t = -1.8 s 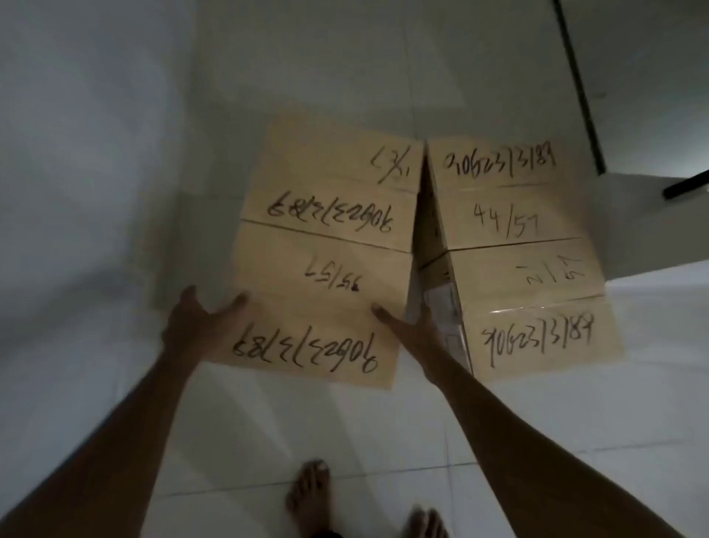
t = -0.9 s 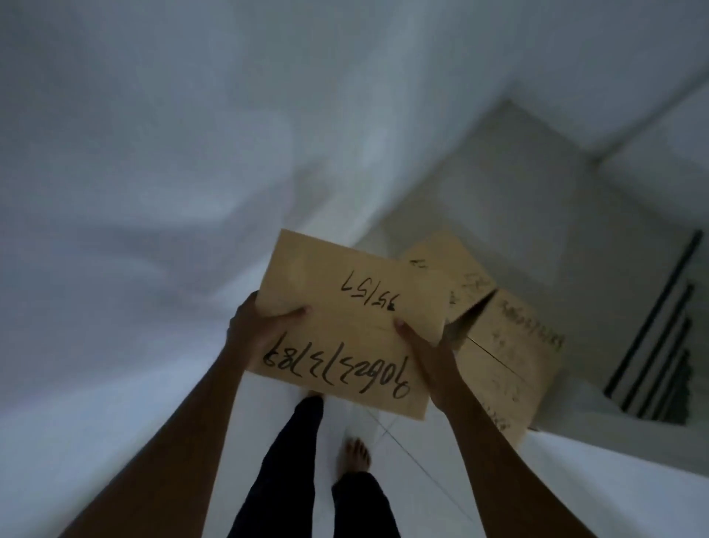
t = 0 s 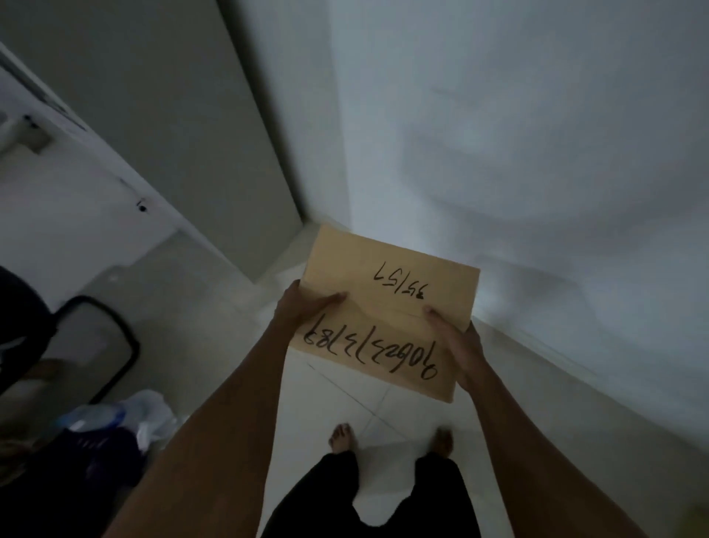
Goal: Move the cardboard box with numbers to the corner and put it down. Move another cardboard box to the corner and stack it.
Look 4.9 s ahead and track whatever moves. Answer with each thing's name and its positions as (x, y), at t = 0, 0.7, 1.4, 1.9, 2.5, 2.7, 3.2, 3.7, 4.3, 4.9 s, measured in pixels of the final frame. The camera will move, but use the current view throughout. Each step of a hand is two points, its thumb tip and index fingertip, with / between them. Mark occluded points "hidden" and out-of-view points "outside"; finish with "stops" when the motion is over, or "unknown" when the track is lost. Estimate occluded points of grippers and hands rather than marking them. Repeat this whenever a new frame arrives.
cardboard box marked 35/57: (383, 312) (314, 260) (322, 246) (318, 239) (310, 233) stops
left hand: (348, 288)/(318, 284) (284, 228)/(270, 229) (301, 228)/(294, 224) (295, 234)/(297, 220) (317, 205)/(326, 192) (361, 230)/(375, 215) (577, 410)/(595, 385) outside outside outside
right hand: (424, 307)/(438, 307) (325, 240)/(336, 244) (329, 239)/(339, 246) (330, 238)/(348, 249) (364, 231)/(396, 248) (414, 278)/(450, 301) outside outside outside outside

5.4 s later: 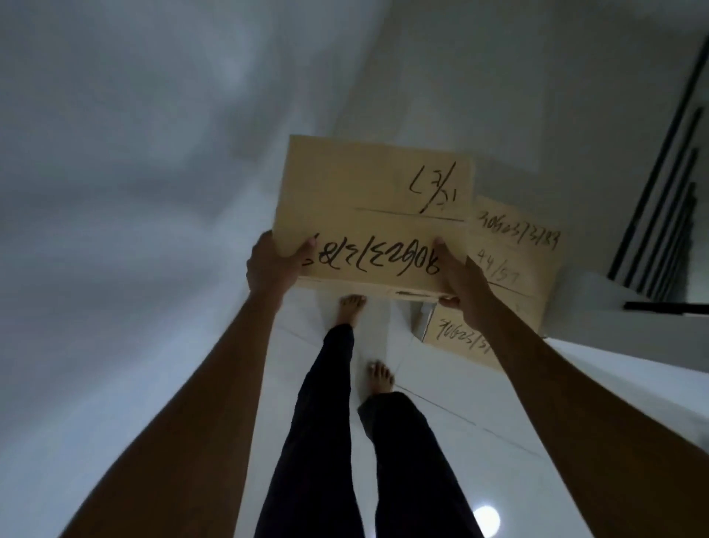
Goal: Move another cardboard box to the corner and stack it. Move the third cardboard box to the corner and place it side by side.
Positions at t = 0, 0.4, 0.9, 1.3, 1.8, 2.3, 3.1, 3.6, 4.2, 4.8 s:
cardboard box marked 15/57: (373, 216) (151, 455) outside outside outside outside outside stops
left hand: (313, 236)/(280, 235) outside outside outside outside outside outside outside outside (449, 329)/(431, 309)
right hand: (434, 241)/(440, 254) (222, 491)/(279, 433) outside outside outside outside outside outside outside (518, 345)/(530, 347)

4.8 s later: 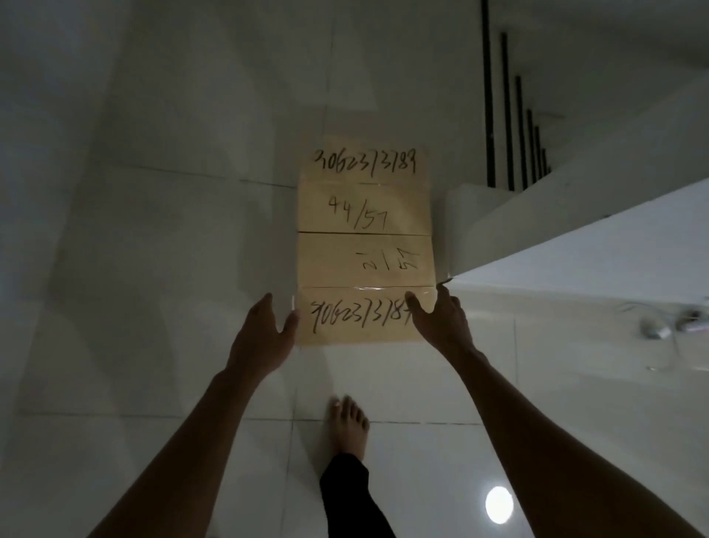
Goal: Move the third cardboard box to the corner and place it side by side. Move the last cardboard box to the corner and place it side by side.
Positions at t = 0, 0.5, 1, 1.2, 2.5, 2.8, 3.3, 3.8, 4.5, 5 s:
cardboard box marked 21/57: (366, 288) (358, 295) outside hidden outside outside outside stops
left hand: (300, 309)/(273, 292) (306, 309)/(285, 304) unknown
right hand: (406, 295)/(427, 293) (400, 292)/(423, 289) outside unknown

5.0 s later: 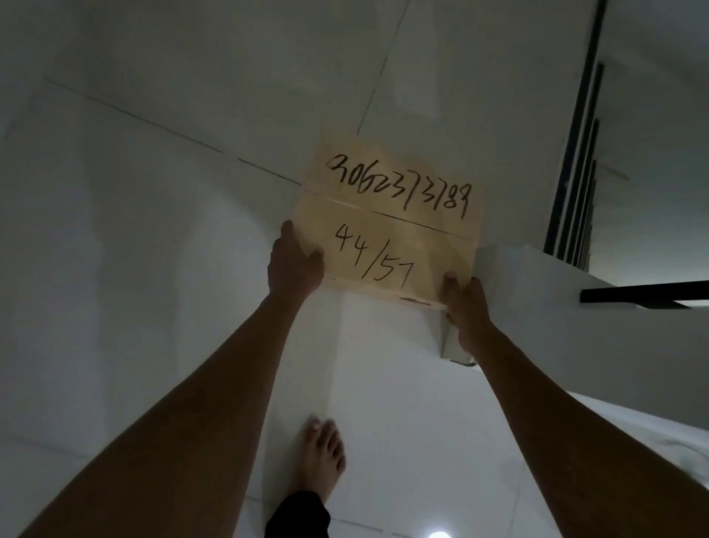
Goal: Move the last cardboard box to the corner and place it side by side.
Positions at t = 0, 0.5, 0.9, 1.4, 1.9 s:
cardboard box marked 44/57: (388, 222) (117, 379) hidden hidden hidden
left hand: (321, 247)/(290, 223) outside unknown
right hand: (447, 273)/(457, 280) (279, 458)/(320, 428) unknown

